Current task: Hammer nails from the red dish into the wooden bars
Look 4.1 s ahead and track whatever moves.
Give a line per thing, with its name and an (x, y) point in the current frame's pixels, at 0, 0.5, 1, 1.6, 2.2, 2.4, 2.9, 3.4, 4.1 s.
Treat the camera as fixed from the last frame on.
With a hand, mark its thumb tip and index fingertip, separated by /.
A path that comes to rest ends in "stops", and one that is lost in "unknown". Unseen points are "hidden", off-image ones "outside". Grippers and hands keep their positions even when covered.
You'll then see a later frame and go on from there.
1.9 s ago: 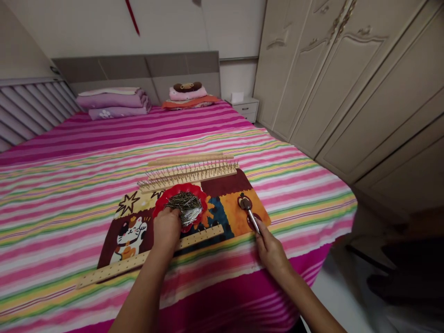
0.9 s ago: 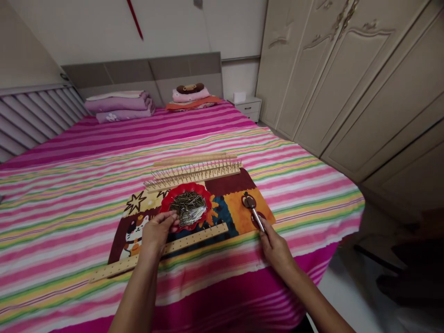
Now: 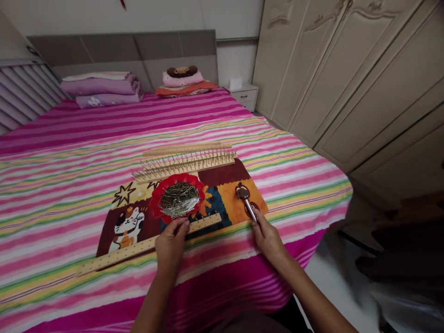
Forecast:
claw hammer with steel shaft: (250, 209) (233, 222) (205, 235) (248, 206) stops
steel nail: hidden hidden hidden hidden (168, 206) (166, 212) (177, 224) (182, 223) (184, 223)
left hand: (189, 222)/(188, 221) (190, 225)/(191, 224) (190, 226)/(193, 225) (171, 213)/(172, 213) (169, 207)/(168, 208) (169, 217)/(165, 211) (179, 226)/(174, 224) (183, 225)/(181, 226) (184, 226)/(183, 226)
right hand: (254, 222)/(250, 206) (242, 237)/(232, 220) (217, 248)/(201, 229) (253, 218)/(248, 203) stops

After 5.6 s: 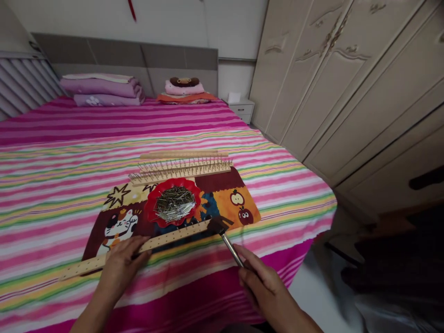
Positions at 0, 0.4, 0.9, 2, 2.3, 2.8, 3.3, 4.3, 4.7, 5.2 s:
claw hammer with steel shaft: (232, 251) (247, 241) (246, 241) (242, 241) (243, 239) (247, 240) (247, 241) (240, 243) (216, 230) (227, 229)
wooden bar with drilled holes: (139, 248) (167, 240) (168, 239) (168, 235) stops
steel nail: hidden hidden hidden hidden hidden (178, 205) (189, 217) (196, 220) stops
left hand: (149, 249)/(149, 240) (175, 239)/(177, 232) (152, 248)/(155, 239) (161, 217)/(163, 211) (178, 206)/(179, 204) (177, 207)/(177, 211) (191, 218)/(188, 218) (195, 220)/(195, 220) stops
right hand: (240, 267)/(231, 246) (252, 256)/(246, 237) (251, 254)/(246, 237) (247, 253)/(242, 237) (248, 251)/(244, 236) (251, 253)/(247, 236) (252, 254)/(246, 236) (244, 257)/(239, 237) (224, 245)/(214, 226) (231, 244)/(227, 224)

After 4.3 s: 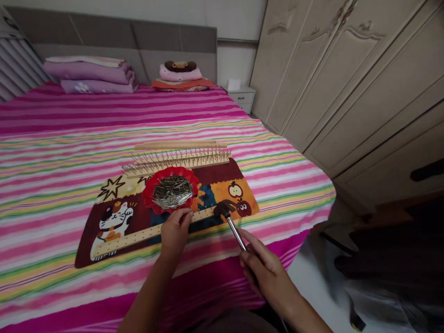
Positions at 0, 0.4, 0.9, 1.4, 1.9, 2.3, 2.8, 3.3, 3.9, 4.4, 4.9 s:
claw hammer with steel shaft: (237, 235) (212, 223) (224, 222) (244, 227) (243, 229) (241, 230) (240, 232) (241, 233) (238, 232) (203, 226) (225, 223)
steel nail: hidden hidden hidden hidden (174, 197) (170, 200) (174, 213) (182, 213) (186, 215) stops
left hand: (192, 213)/(192, 213) (192, 214)/(194, 213) (192, 215)/(194, 214) (179, 199)/(181, 200) (173, 199)/(174, 202) (173, 201)/(170, 200) (172, 219)/(171, 213) (184, 214)/(181, 211) (187, 215)/(185, 215) stops
right hand: (241, 249)/(235, 229) (220, 238)/(210, 219) (227, 237)/(223, 216) (248, 240)/(245, 223) (245, 241)/(242, 224) (243, 243)/(241, 225) (242, 246)/(239, 227) (243, 248)/(239, 228) (242, 249)/(238, 227) (212, 242)/(200, 222) (229, 238)/(225, 217)

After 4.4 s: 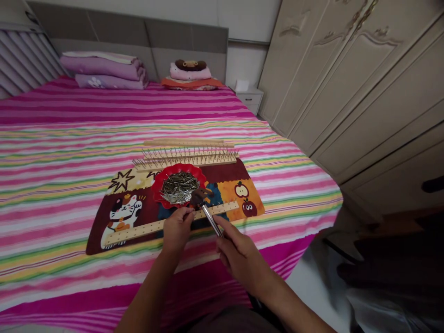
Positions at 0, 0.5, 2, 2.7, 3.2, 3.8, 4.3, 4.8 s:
claw hammer with steel shaft: (212, 222) (233, 221) (245, 229) (243, 232) (243, 231) (242, 233) (212, 227) (201, 223)
steel nail: hidden hidden (171, 197) (178, 213) (182, 211) (186, 211) stops
left hand: (194, 212)/(194, 213) (192, 213)/(193, 211) (172, 202)/(171, 199) (179, 217)/(177, 213) (183, 214)/(181, 211) (189, 213)/(186, 211) (189, 213)/(187, 215) (189, 212)/(187, 216)
right hand: (220, 238)/(209, 219) (237, 235)/(233, 216) (249, 242)/(245, 225) (244, 246)/(241, 228) (246, 245)/(242, 227) (244, 247)/(241, 227) (218, 243)/(210, 222) (209, 239)/(196, 218)

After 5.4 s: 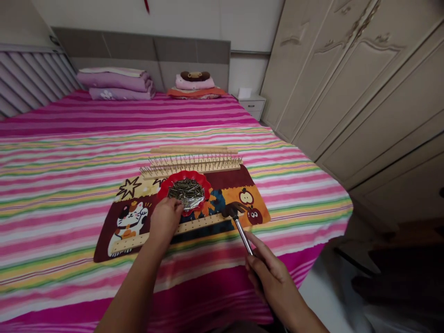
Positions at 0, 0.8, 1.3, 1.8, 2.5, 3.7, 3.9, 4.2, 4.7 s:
claw hammer with steel shaft: (243, 238) (242, 240) (241, 243) (241, 244) (242, 245) (219, 228) (235, 233) (243, 238) (243, 241)
steel nail: (182, 203) (177, 206) (175, 225) (177, 225) (184, 220) (187, 222) hidden hidden hidden
left hand: (181, 204)/(181, 205) (180, 209)/(177, 207) (172, 232)/(172, 228) (175, 230)/(175, 223) (184, 222)/(183, 219) (186, 224)/(186, 222) (177, 218)/(178, 214) (185, 202)/(188, 202) (181, 200)/(185, 198)
right hand: (247, 252)/(243, 232) (247, 256)/(241, 235) (244, 258)/(240, 236) (245, 259)/(240, 237) (246, 261)/(242, 237) (223, 246)/(218, 224) (239, 248)/(235, 227) (247, 253)/(241, 233) (246, 255)/(241, 234)

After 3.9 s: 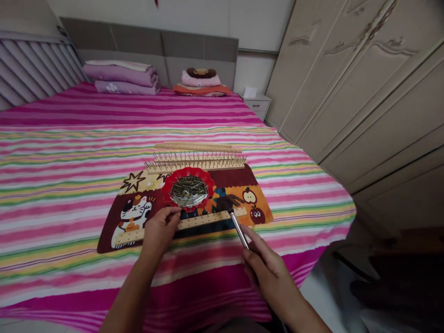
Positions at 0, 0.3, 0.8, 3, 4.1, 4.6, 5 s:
claw hammer with steel shaft: (239, 231) (246, 237) (246, 239) (230, 246) (241, 235) (246, 238) (242, 242)
steel nail: hidden hidden (189, 195) (181, 221) hidden hidden hidden
left hand: (181, 213)/(182, 210) (189, 199)/(191, 199) (186, 196)/(189, 194) (182, 222)/(180, 222) (175, 208)/(176, 206) (180, 201)/(179, 204) (168, 212)/(170, 206)
right hand: (244, 246)/(239, 225) (251, 252)/(245, 232) (249, 253)/(244, 233) (235, 263)/(228, 239) (245, 252)/(240, 231) (250, 252)/(246, 234) (247, 257)/(242, 236)

